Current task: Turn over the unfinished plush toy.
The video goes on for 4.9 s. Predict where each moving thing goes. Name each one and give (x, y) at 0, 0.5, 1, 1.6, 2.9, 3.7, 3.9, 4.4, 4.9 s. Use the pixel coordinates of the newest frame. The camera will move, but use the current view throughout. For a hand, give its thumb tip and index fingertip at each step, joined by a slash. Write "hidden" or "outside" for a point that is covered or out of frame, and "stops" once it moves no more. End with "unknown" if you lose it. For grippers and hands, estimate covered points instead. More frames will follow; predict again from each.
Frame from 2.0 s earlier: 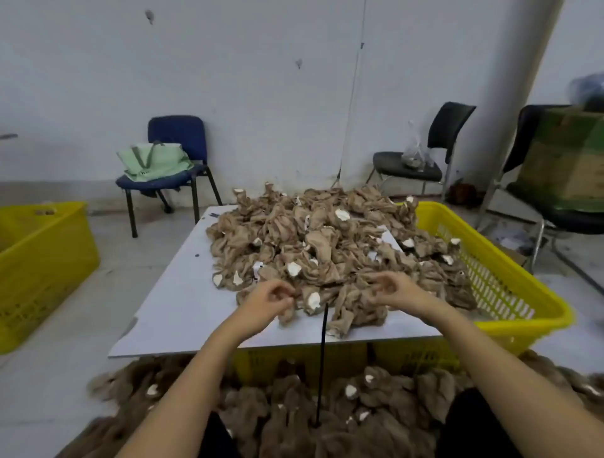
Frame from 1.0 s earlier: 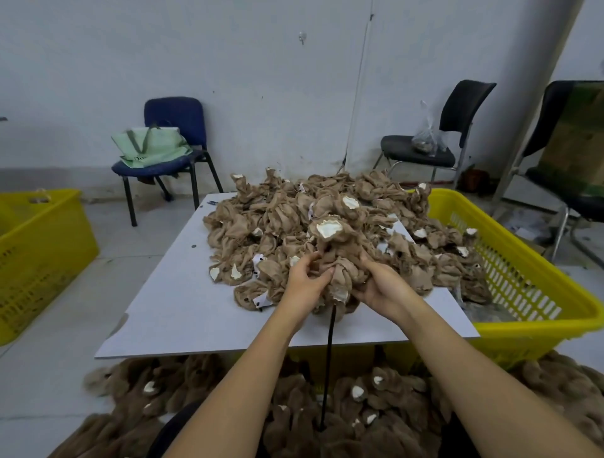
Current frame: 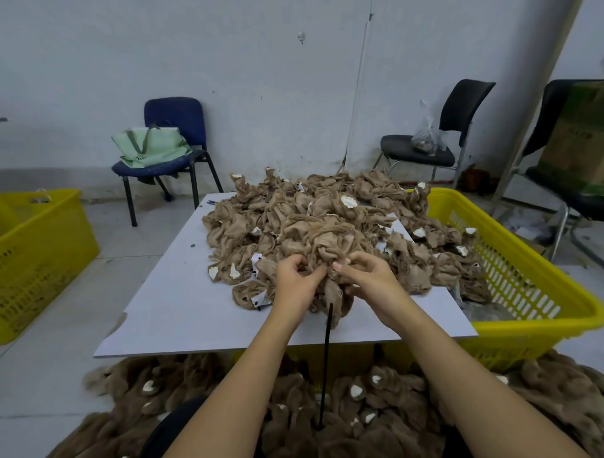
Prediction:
brown unfinished plush toy: (327, 255) (329, 260) (338, 274) (338, 265) (324, 266) (326, 272) (329, 276) (330, 282) (329, 291)
left hand: (325, 263)/(322, 266) (332, 278)/(324, 282) (345, 272)/(339, 261) (332, 256)/(326, 246) (332, 289)/(328, 263) (331, 314)/(342, 303) (317, 278)/(308, 306) (341, 294)/(317, 252) (343, 308)/(332, 282)
right hand: (333, 263)/(334, 267) (343, 261)/(355, 261) (344, 244)/(332, 247) (347, 258)/(341, 256) (337, 266)/(342, 238) (321, 293)/(349, 294) (324, 304)/(350, 297) (325, 320)/(346, 301) (328, 328)/(346, 311)

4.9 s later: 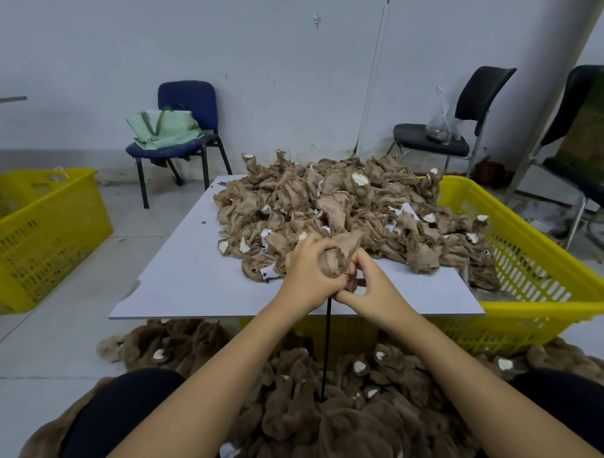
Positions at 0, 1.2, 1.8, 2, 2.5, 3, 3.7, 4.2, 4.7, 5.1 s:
brown unfinished plush toy: (338, 257) (335, 253) (345, 257) (345, 257) (335, 273) (340, 268) (333, 282) (337, 293) (347, 293) (346, 315)
left hand: (352, 273)/(341, 249) (355, 275)/(331, 264) (353, 269)/(333, 241) (357, 272)/(346, 250) (351, 273)/(332, 236) (344, 283)/(335, 256) (337, 296)/(326, 282) (355, 296)/(341, 263) (349, 302)/(348, 280) (338, 372)/(331, 357)
right hand: (335, 292)/(355, 276) (339, 248)/(333, 256) (353, 272)/(331, 260) (358, 261)/(372, 234) (343, 253)/(342, 266) (351, 256)/(344, 255) (317, 276)/(325, 271) (321, 267)/(317, 260) (322, 279)/(322, 278) (325, 328)/(323, 306)

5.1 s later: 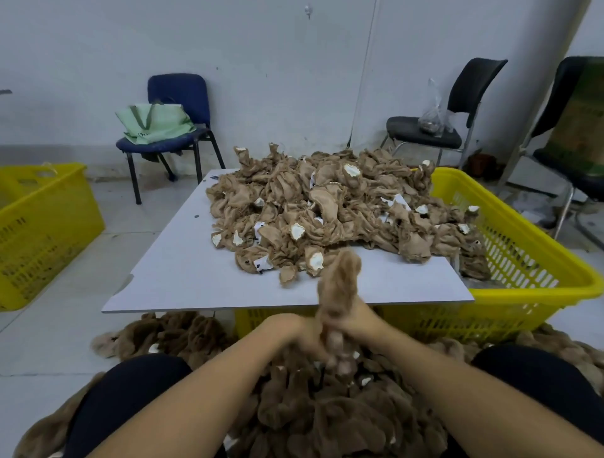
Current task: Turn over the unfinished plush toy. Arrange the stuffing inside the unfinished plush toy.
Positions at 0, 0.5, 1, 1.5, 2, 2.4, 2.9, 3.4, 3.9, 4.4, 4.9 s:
brown unfinished plush toy: (339, 304) (336, 283) (338, 224) (339, 207) (321, 212) (337, 203) (339, 217) (308, 216) (316, 220) (331, 215) (319, 219)
left hand: (331, 359)/(324, 346) (326, 274)/(322, 274) (326, 225)/(331, 217) (332, 219)/(336, 199) (303, 217)/(305, 221) (325, 210)/(326, 190) (337, 209)/(337, 200) (299, 201)/(297, 203) (290, 208)/(309, 218) (346, 214)/(346, 200) (318, 219)/(308, 222)
right hand: (318, 317)/(316, 296) (311, 309)/(309, 295) (336, 226)/(343, 236) (333, 203)/(335, 199) (324, 214)/(319, 206) (330, 209)/(346, 216) (349, 201)/(354, 210) (319, 223)/(319, 199) (322, 214)/(335, 206) (345, 206)/(349, 193) (324, 214)/(333, 220)

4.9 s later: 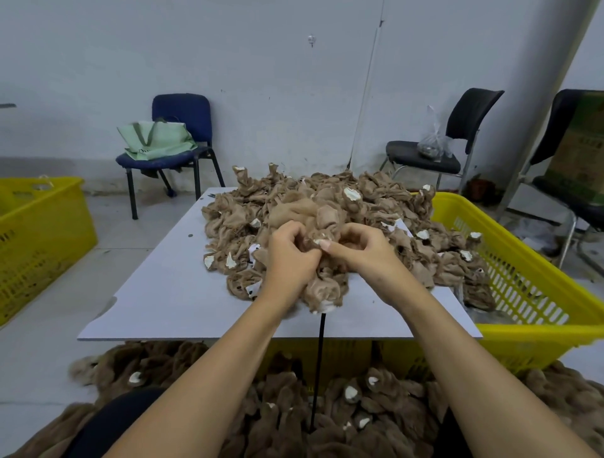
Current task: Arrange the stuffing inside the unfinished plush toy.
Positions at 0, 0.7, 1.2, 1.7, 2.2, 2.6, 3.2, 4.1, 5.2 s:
brown unfinished plush toy: (316, 247) (327, 242) (319, 239) (322, 242) (322, 235) (326, 248) (324, 240) (333, 229) (361, 233)
left hand: (315, 247)/(304, 250) (334, 250)/(324, 254) (311, 244)/(309, 245) (315, 256)/(315, 257) (333, 240)/(332, 244) (323, 261)/(325, 255) (318, 251)/(318, 243) (334, 259)/(337, 260) (302, 243)/(301, 246)
right hand: (322, 243)/(331, 248) (345, 247)/(336, 233) (337, 230)/(330, 228) (331, 265)/(339, 261) (350, 241)/(356, 236) (332, 252)/(344, 250) (328, 249)/(338, 229) (340, 248)/(353, 241) (338, 230)/(322, 232)

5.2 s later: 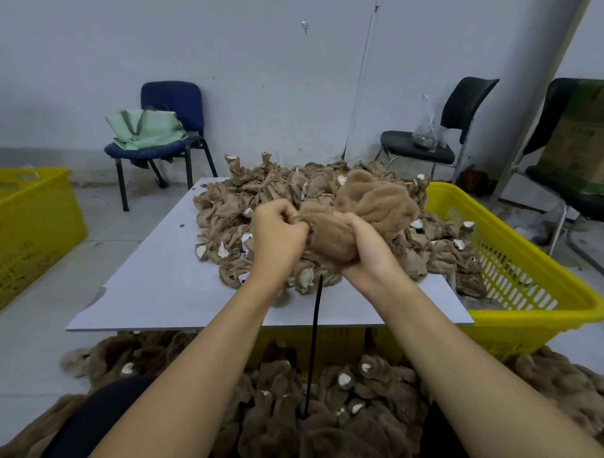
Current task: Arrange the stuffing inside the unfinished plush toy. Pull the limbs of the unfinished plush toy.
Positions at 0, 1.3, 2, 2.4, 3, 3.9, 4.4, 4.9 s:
brown unfinished plush toy: (354, 219) (352, 236) (349, 259) (340, 264) (327, 272) (321, 304) (328, 304) (329, 291)
left hand: (295, 229)/(293, 232) (310, 268)/(305, 286) (305, 290)/(305, 287) (326, 306)/(312, 303) (328, 293)/(318, 278) (324, 318)/(322, 297) (323, 307)/(320, 300) (319, 288)/(315, 273)
right hand: (331, 216)/(315, 218) (349, 257)/(341, 244) (348, 283)/(340, 258) (332, 294)/(334, 287) (325, 255)/(317, 231) (323, 306)/(313, 289) (336, 305)/(330, 311) (323, 293)/(316, 281)

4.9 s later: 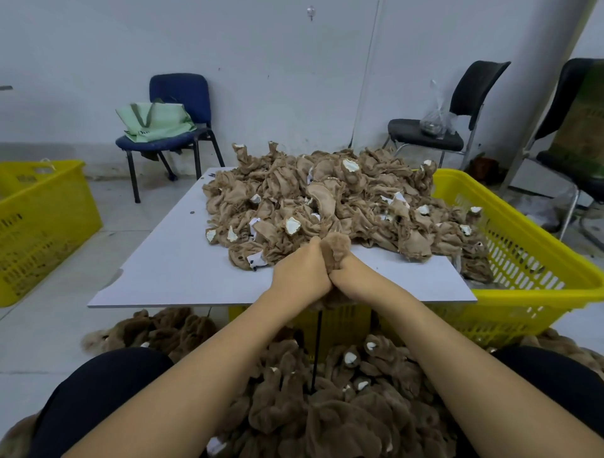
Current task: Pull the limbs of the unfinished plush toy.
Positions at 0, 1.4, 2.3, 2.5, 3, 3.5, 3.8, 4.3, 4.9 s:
brown unfinished plush toy: (334, 268) (337, 256) (329, 270) (332, 272) (329, 258) (324, 272) (325, 279) stops
left hand: (324, 264)/(320, 251) (338, 254)/(330, 242) (333, 263)/(337, 264) (333, 262)/(339, 262) (330, 277)/(322, 239) (320, 286)/(318, 255) (326, 294)/(320, 260) (325, 308)/(321, 279) (320, 303)/(325, 277)
right hand: (328, 270)/(321, 260) (334, 267)/(326, 261) (307, 246)/(306, 239) (312, 239)/(314, 252) (317, 218)/(301, 229) (304, 251)/(291, 248) (301, 258)/(286, 258) (301, 270)/(290, 282) (297, 257)/(286, 274)

